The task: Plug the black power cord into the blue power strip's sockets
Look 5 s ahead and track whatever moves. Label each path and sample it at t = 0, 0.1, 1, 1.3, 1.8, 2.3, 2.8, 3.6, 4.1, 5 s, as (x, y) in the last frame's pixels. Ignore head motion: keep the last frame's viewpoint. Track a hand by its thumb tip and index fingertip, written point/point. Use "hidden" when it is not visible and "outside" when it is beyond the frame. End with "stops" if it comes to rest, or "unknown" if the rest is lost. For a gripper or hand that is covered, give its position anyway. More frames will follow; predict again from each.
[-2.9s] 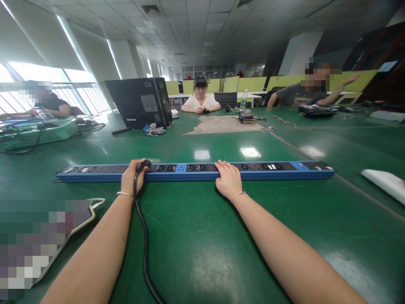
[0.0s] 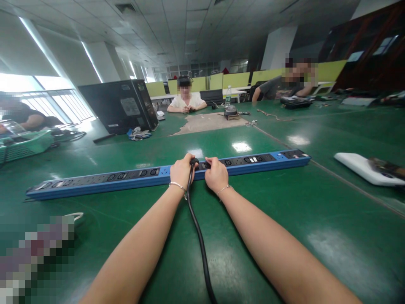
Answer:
black power cord with plug: (198, 230) (199, 230) (199, 227) (198, 224) (200, 227) (260, 221) (261, 224) (301, 219) (301, 222) (301, 225)
left hand: (196, 164)/(194, 158) (198, 165)/(196, 159) (192, 170)/(196, 164) (191, 173)/(187, 161) (192, 175)/(188, 164) unknown
right hand: (211, 169)/(207, 160) (210, 170)/(206, 159) (196, 172)/(191, 158) (194, 168)/(192, 161) (193, 165)/(194, 160) (241, 152)/(239, 149) (237, 160)/(234, 154) (276, 150)/(275, 147) (271, 151)/(269, 146) (270, 154)/(269, 149)

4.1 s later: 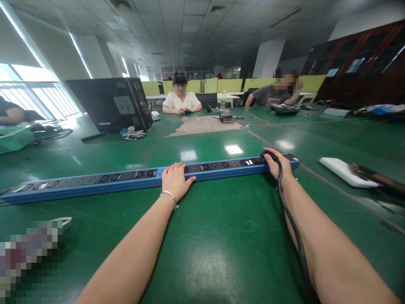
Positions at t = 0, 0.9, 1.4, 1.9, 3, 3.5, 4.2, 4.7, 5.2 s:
black power cord with plug: (292, 221) (293, 225) (301, 219) (304, 222) (306, 219) (301, 224) (297, 228) (296, 219) (273, 223)
right hand: (265, 155)/(264, 150) (265, 157)/(263, 153) (280, 151)/(279, 147) (277, 155)/(277, 150) (281, 150)/(280, 147) (268, 155)/(267, 151) (266, 160)/(266, 155) (275, 151)/(274, 146) (238, 159)/(236, 155)

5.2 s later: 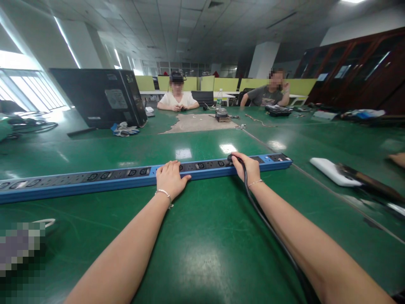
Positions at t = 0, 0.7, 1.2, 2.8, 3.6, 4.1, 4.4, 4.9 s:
black power cord with plug: (266, 221) (255, 226) (234, 226) (204, 228) (219, 246) (199, 218) (199, 215) (153, 225)
left hand: (189, 175)/(181, 163) (189, 175)/(181, 163) (189, 175)/(181, 163) (190, 169)/(193, 159) (191, 169)/(194, 161) (191, 168)/(193, 161) (190, 161)/(188, 152) (157, 164)/(159, 157)
right hand: (234, 158)/(231, 154) (234, 162)/(232, 154) (201, 164)/(199, 157) (199, 166)/(192, 159) unknown

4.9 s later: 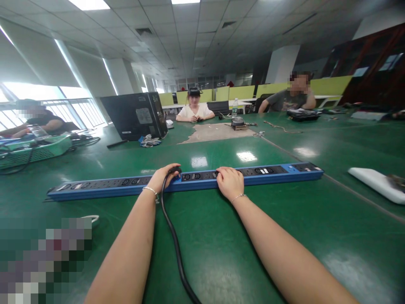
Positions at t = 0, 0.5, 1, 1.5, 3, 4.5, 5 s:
black power cord with plug: (173, 231) (177, 236) (175, 238) (175, 240) (146, 247) (169, 242) (171, 234)
left hand: (177, 172)/(179, 166) (176, 175)/(177, 168) (177, 178)/(179, 171) (180, 179)/(180, 172) (147, 181)/(148, 174) (178, 180)/(180, 172) (180, 170)/(178, 162)

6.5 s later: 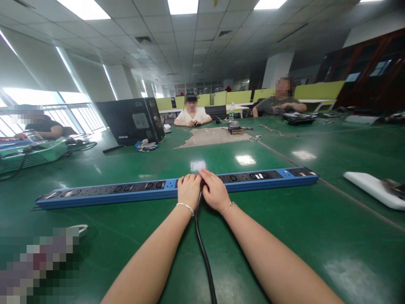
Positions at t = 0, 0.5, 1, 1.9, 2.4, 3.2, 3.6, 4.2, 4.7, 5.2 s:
black power cord with plug: (199, 236) (201, 241) (218, 241) (267, 244) (272, 239) (309, 249) (310, 248) (327, 246) (327, 250) (317, 241)
left hand: (200, 181)/(202, 177) (197, 188)/(196, 174) (206, 189)/(199, 177) stops
right hand: (206, 186)/(197, 172) (203, 184)/(195, 175) (217, 172)/(213, 163) (244, 175)/(239, 170) (259, 169)/(256, 163) (276, 171)/(272, 166) (277, 172)/(275, 167) (298, 163)/(300, 158) (286, 170)/(283, 166) (286, 172)/(286, 167)

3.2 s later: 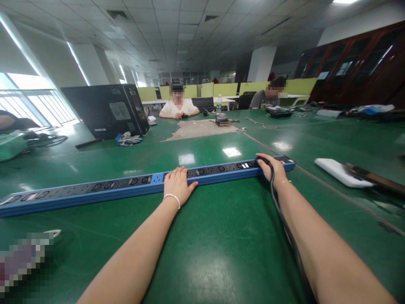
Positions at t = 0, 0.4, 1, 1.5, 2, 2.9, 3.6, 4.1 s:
black power cord with plug: (286, 226) (287, 226) (300, 222) (300, 226) (293, 219) (287, 223) (267, 220) (253, 228)
right hand: (260, 160)/(257, 156) (261, 161)/(259, 157) (279, 152)/(281, 147) (268, 159)/(266, 155) (269, 161)/(268, 156) (260, 162)/(258, 157) (234, 161)/(233, 157) (230, 167)/(227, 160)

